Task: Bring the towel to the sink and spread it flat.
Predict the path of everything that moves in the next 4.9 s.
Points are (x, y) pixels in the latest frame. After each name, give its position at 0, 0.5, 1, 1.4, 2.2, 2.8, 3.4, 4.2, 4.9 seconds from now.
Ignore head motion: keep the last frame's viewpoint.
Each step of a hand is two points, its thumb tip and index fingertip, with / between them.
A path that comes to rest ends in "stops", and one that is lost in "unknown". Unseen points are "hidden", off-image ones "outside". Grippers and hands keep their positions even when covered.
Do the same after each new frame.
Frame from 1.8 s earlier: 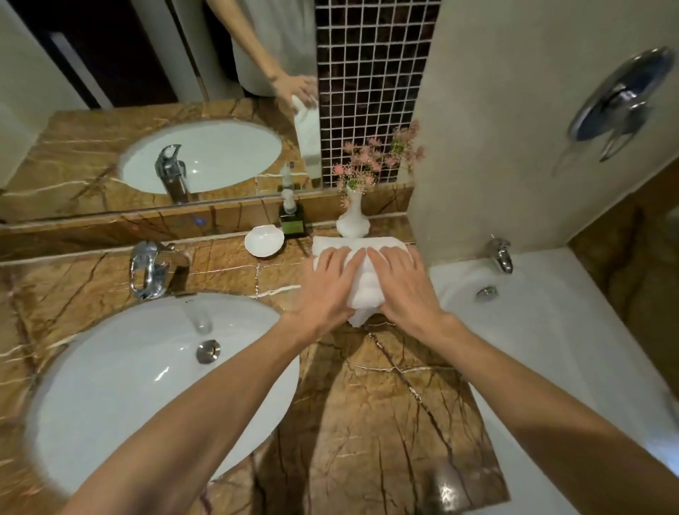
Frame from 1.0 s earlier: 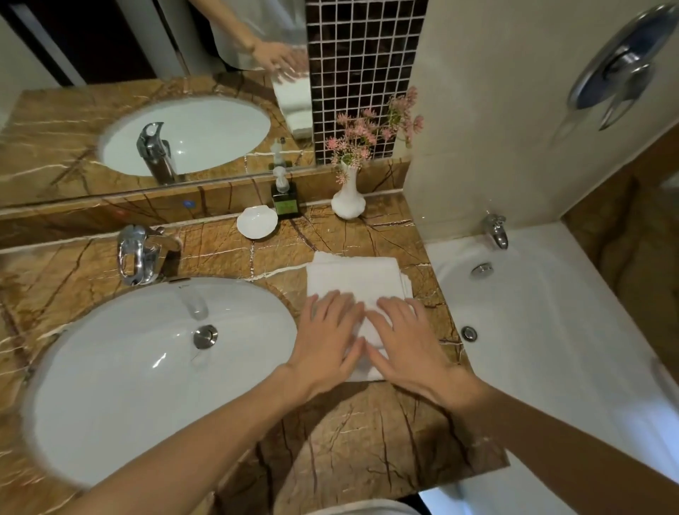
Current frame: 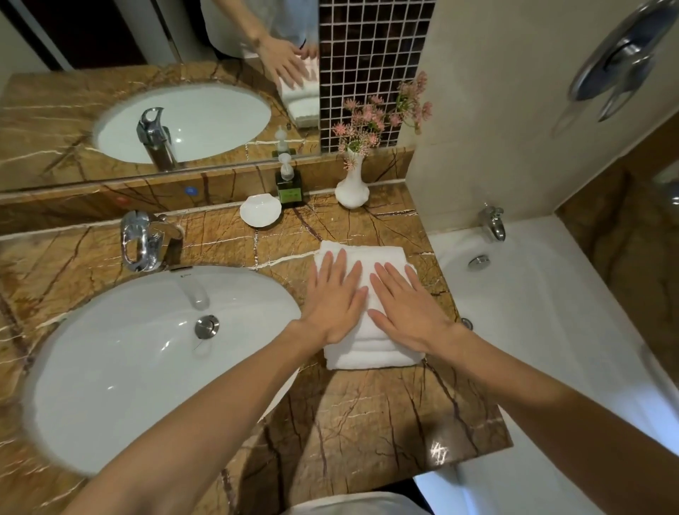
white hand towel: (364, 294) (366, 292) (373, 291) (384, 282) (383, 244) (247, 325) (53, 434) (79, 422) (65, 396)
left hand: (363, 286)/(356, 258) (356, 266)/(350, 262) (369, 265)/(361, 239) (363, 315)/(353, 289) (378, 225)/(375, 213) (240, 281)/(231, 242) (58, 399)/(68, 360) (3, 375)/(11, 397) outside
right hand: (369, 307)/(373, 270) (378, 299)/(369, 264) (376, 260)/(383, 253) (396, 251)/(401, 241) (404, 194)/(415, 179) (207, 239)/(210, 268) (48, 370)/(36, 376) (132, 337)/(108, 353) (220, 338)/(198, 354)

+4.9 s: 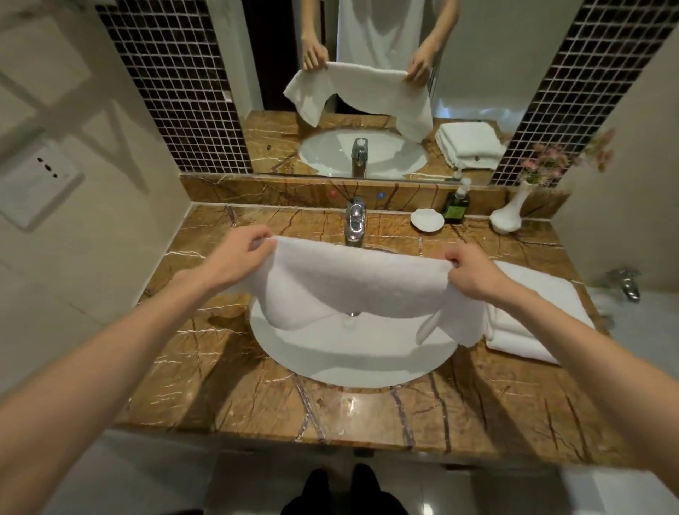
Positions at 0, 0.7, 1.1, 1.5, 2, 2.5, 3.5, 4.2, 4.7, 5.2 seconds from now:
white hand towel: (361, 282) (344, 292) (334, 307) (336, 310) (332, 301) (333, 372) (333, 380) (330, 381) (330, 383) (325, 382)
left hand: (275, 239)/(279, 246) (255, 259)/(254, 258) (217, 285)/(225, 283) (214, 287)/(222, 282) (210, 303)/(232, 275) (212, 365)/(253, 332) (250, 353)/(250, 330) (250, 353)/(230, 326) (270, 337)/(247, 315) (260, 338)/(236, 320)
right hand: (456, 275)/(443, 280) (467, 297)/(460, 291) (453, 291)/(457, 290) (450, 323)/(446, 311) (467, 317)/(459, 308) (465, 403)/(450, 384) (438, 384)/(450, 388) (437, 385)/(452, 358) (410, 371)/(422, 342) (407, 378)/(421, 351)

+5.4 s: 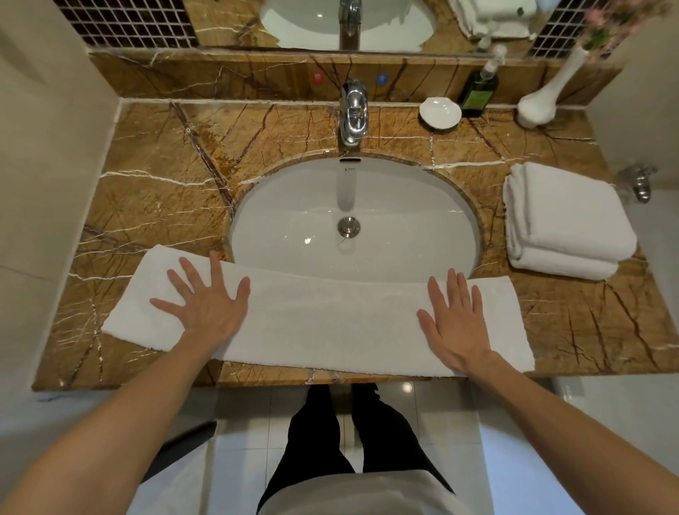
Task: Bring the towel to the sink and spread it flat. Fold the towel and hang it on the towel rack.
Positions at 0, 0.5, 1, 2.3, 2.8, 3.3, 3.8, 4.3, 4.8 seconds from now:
white hand towel: (572, 213) (572, 213) (572, 213) (572, 213) (572, 212) (613, 144) (572, 108) (419, 185) (360, 243)
left hand: (246, 277)/(211, 256) (242, 276)/(206, 258) (249, 277)/(214, 254) (573, 221)/(557, 199) (583, 196)/(555, 197) (640, 115)/(635, 119) (645, 30)/(607, 16) (440, 144)/(407, 113) (376, 180)/(378, 138)
right hand: (424, 308)/(435, 277) (447, 306)/(461, 277) (445, 305)/(458, 274) (621, 237)/(624, 220) (610, 227)/(609, 213) (634, 176)/(662, 130) (574, 124)/(614, 54) (427, 193)/(410, 137) (377, 232)/(338, 190)

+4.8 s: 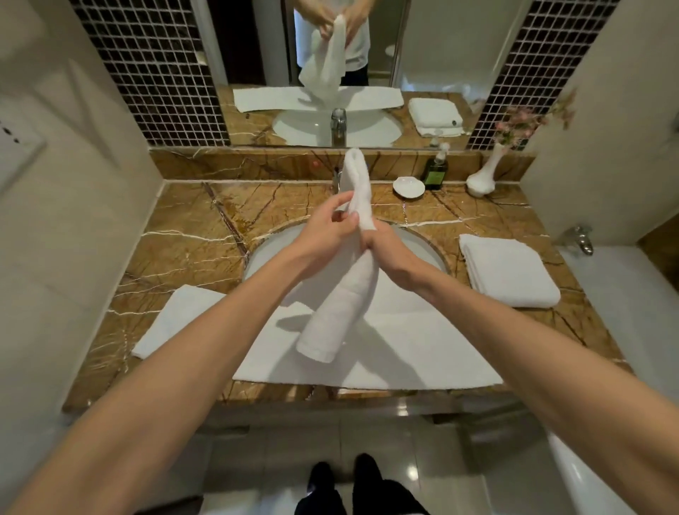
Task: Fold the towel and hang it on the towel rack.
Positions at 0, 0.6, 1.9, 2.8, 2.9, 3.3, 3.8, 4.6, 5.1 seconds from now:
white hand towel: (348, 265) (361, 286) (360, 267) (342, 292) (341, 293) (340, 288) (339, 309) (330, 325) (325, 335)
left hand: (357, 220)/(357, 195) (350, 239)/(360, 216) (281, 241)/(255, 236) (197, 266)/(210, 269) (192, 266)/(215, 266) (190, 271)/(210, 267) (192, 309)/(225, 278) (176, 335)/(201, 293) (165, 350)/(200, 315)
right hand: (358, 249)/(332, 224) (376, 247)/(366, 239) (475, 257)/(464, 263) (481, 286)/(477, 285) (485, 286)/(480, 287) (487, 278)/(480, 273) (484, 316)/(470, 307) (489, 340)/(484, 330) (499, 376)/(476, 343)

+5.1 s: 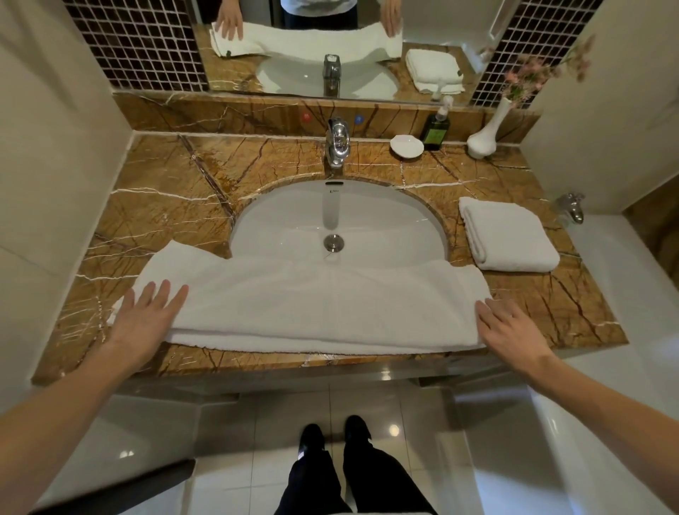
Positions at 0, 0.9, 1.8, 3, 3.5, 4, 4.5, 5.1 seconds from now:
left hand: (146, 317)/(183, 280) (198, 284)/(199, 265) (228, 290)/(206, 258) (279, 273)/(262, 267) (254, 260)/(232, 256) (219, 254)/(192, 254) (234, 271)/(200, 253) (255, 274)/(220, 254)
right hand: (498, 339)/(476, 307) (456, 310)/(454, 289) (438, 289)/(445, 269) (389, 275)/(396, 273) (425, 272)/(453, 278) (431, 264)/(448, 272) (411, 280)/(417, 256) (403, 285)/(408, 260)

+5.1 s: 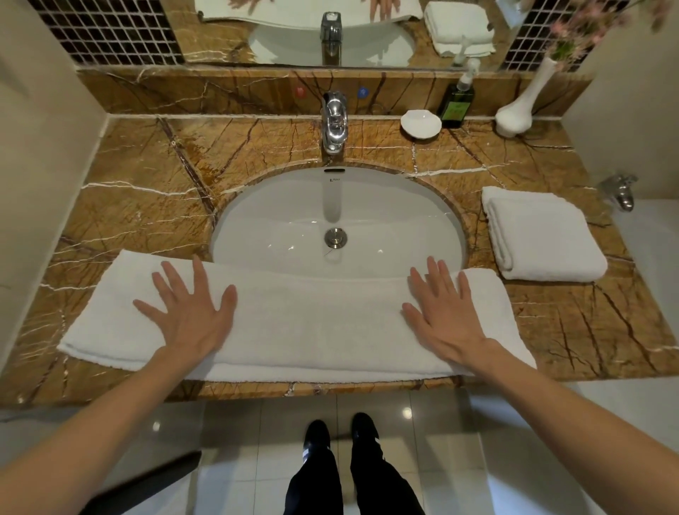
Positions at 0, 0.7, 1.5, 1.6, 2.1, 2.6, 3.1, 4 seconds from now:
white hand towel: (313, 322) (313, 322) (304, 322) (303, 325) (302, 329) (304, 331) (304, 332) (281, 326)
left hand: (233, 286)/(195, 261) (238, 308)/(215, 274) (181, 372)/(226, 331) (180, 376)/(226, 337) (228, 380)/(240, 341) (266, 370)/(283, 334) (276, 335)/(273, 292) (376, 289)/(375, 262)
right hand: (407, 301)/(415, 267) (399, 322)/(401, 287) (405, 364)/(388, 349) (403, 368)/(390, 354) (387, 375)/(390, 370) (392, 383)/(387, 385) (362, 345)/(359, 323) (448, 284)/(452, 250)

